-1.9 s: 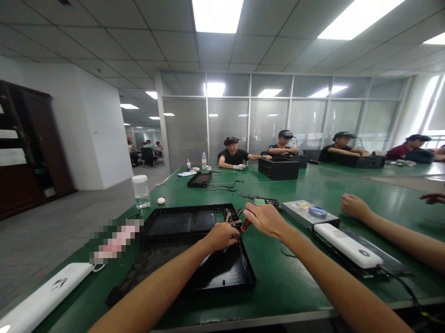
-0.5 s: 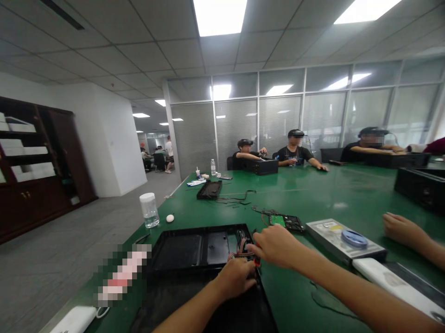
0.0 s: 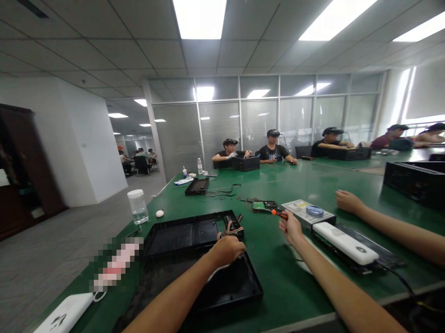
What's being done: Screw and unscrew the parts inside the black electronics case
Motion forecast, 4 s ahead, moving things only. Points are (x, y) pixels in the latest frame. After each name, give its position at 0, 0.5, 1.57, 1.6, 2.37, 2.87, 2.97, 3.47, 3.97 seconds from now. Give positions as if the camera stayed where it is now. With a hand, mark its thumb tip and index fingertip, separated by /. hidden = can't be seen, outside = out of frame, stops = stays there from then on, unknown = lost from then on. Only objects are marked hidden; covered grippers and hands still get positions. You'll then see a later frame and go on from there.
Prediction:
orange-handled screwdriver: (275, 213) (290, 220) hidden hidden (251, 234) (257, 227) (258, 228) (260, 222) (260, 220)
black case panel with ribbon cables: (191, 235) (191, 235) (194, 250) (192, 256) (199, 270) (199, 272) stops
black case panel with small yellow circuit board: (194, 285) (196, 286) (208, 220) (209, 222) (206, 229) stops
left hand: (242, 252)/(244, 253) (239, 246)/(242, 244) (217, 281)/(223, 273) (217, 287)/(223, 279) (219, 242)/(220, 227) (222, 246)/(223, 247) (223, 244)/(223, 245) (238, 241)/(242, 238) (242, 246)/(246, 247)
right hand: (284, 210)/(283, 217) (272, 222)/(274, 230) (252, 236)/(246, 231) (256, 234)/(250, 229) (257, 238)/(256, 238) (258, 231)/(260, 232) (259, 232)/(260, 233) (258, 226)/(260, 229) (262, 227)/(263, 224)

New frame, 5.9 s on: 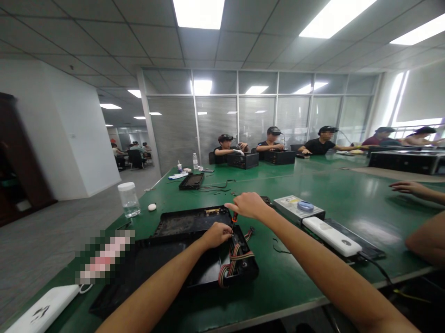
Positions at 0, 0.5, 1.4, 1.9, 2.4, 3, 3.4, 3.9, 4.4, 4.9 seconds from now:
orange-handled screwdriver: (234, 219) (258, 203) (247, 306) (266, 299) (257, 259) (250, 227) (248, 228) (250, 226) (249, 217) (248, 227)
black case panel with ribbon cables: (188, 263) (187, 263) (188, 267) (196, 274) (189, 251) (183, 229) stops
black case panel with small yellow circuit board: (194, 220) (194, 220) (194, 221) (193, 223) (191, 253) (186, 274) stops
left hand: (231, 237)/(233, 237) (227, 235)/(227, 236) (208, 230)/(208, 218) (204, 233)/(204, 230) (199, 283)/(196, 284) (203, 297)/(208, 286) (226, 249)/(230, 246) (229, 244)/(230, 246) (231, 247)/(233, 250) (228, 246)/(234, 234)
right hand: (228, 206)/(237, 207) (267, 201)/(266, 207) (245, 287)/(246, 282) (269, 289)/(269, 291) unknown

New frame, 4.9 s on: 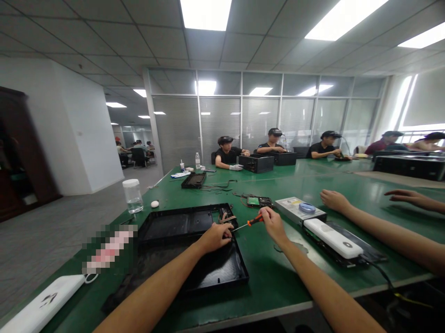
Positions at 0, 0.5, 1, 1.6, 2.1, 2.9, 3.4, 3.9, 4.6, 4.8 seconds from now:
orange-handled screwdriver: (249, 223) (248, 226) (247, 227) (232, 220) (240, 219) (243, 293) (244, 276) (244, 251) (244, 227) (246, 227)
black case panel with ribbon cables: (186, 223) (186, 223) (186, 223) (186, 223) (186, 223) (184, 222) (186, 213) (183, 249) (188, 263) (184, 264)
black case panel with small yellow circuit board: (186, 267) (186, 267) (186, 267) (185, 267) (185, 267) (181, 266) (185, 263) (199, 218) stops
left hand: (229, 241)/(235, 230) (230, 241)/(235, 233) (231, 240)/(235, 238) (230, 241)/(234, 233) (230, 240)/(235, 232) (219, 234)/(220, 220) (200, 230)/(202, 225) (195, 286)/(198, 283) (209, 245)/(208, 232) (205, 235)/(207, 231)
right hand: (263, 210)/(260, 216) (258, 213)/(257, 218) (256, 214)/(255, 219) (225, 208)/(233, 207) (244, 205)/(248, 212) (248, 284)/(242, 277) (253, 275)/(247, 273) unknown

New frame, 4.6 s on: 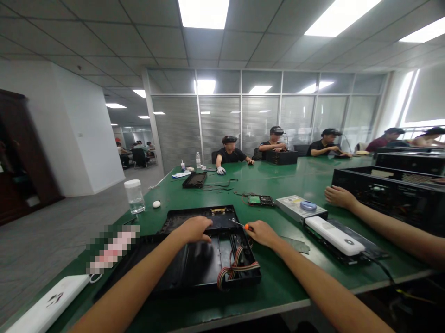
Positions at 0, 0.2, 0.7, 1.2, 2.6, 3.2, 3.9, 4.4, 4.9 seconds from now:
orange-handled screwdriver: (245, 227) (247, 227) (244, 226) (243, 227) (256, 223) (247, 225) (235, 222) (249, 215) (254, 203)
left hand: (211, 245)/(210, 232) (207, 235)/(209, 231) (211, 236)/(211, 238) (225, 234)/(226, 233) (232, 238)/(234, 237) (231, 238)/(234, 238) (231, 238)/(232, 239) (231, 238)/(234, 237) (212, 247)/(211, 247)
right hand: (247, 231)/(249, 234) (249, 230)/(252, 232) (242, 229)/(248, 238) (241, 230)/(247, 237) (265, 207)/(262, 212) (257, 213)/(256, 216) (230, 210)/(240, 208) (257, 201)/(256, 210) (251, 213)/(253, 211)

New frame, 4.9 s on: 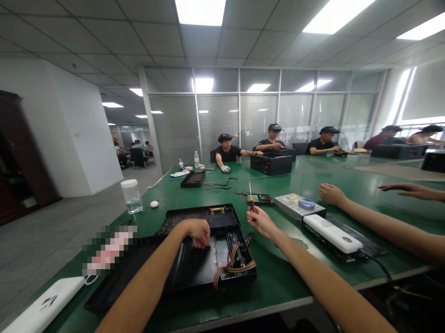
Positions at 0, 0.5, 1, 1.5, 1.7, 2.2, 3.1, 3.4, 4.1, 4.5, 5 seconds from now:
orange-handled screwdriver: (252, 202) (250, 283) (258, 287) (248, 240) (245, 228) (256, 215) (250, 214) (251, 212) (251, 212) (247, 213) (252, 222)
black case panel with ribbon cables: (183, 265) (181, 261) (189, 267) (188, 210) (186, 222) stops
black case panel with small yellow circuit board: (200, 217) (199, 217) (196, 217) (185, 240) (184, 255) (187, 268) stops
left hand: (209, 247)/(208, 247) (213, 221)/(207, 221) (202, 227)/(200, 222) (192, 269)/(194, 268) (188, 290)/(191, 289) (191, 306)/(197, 307) (230, 243)/(232, 245) (232, 243)/(231, 244) (236, 239)/(237, 240) (234, 242)/(237, 245) (232, 242)/(237, 236)
right hand: (249, 212)/(251, 210) (254, 281)/(245, 273) (264, 290)/(259, 287) (237, 233)/(231, 228) (249, 230)/(240, 221) (250, 217)/(249, 221) (247, 217)/(244, 217) (246, 215)/(244, 217) (246, 212)/(248, 218) (251, 216)/(252, 211) (261, 205)/(260, 210)

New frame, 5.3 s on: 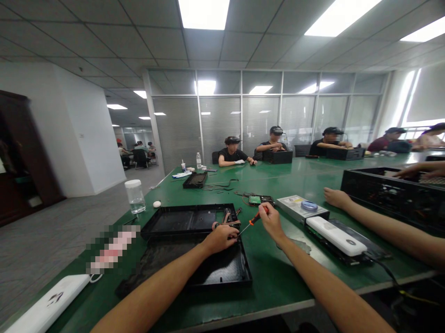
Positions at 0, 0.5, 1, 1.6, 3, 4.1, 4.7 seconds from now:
orange-handled screwdriver: (251, 222) (251, 223) (249, 223) (236, 223) (245, 275) hidden (255, 220)
black case panel with ribbon cables: (189, 221) (189, 221) (189, 221) (189, 221) (186, 222) (184, 233) (190, 262)
black case panel with small yellow circuit board: (191, 265) (191, 263) (191, 264) (189, 266) (186, 267) hidden (200, 220)
left hand: (236, 241)/(240, 235) (236, 241)/(240, 235) (237, 241)/(240, 239) (236, 242)/(239, 238) (225, 227)/(223, 221) (209, 261)/(210, 256) (210, 299)/(207, 285)
right hand: (260, 208)/(259, 212) (258, 210)/(258, 213) (254, 210)/(254, 213) (235, 214)/(237, 210) (243, 274)/(241, 271) (245, 224)/(246, 229) (255, 224)/(257, 228)

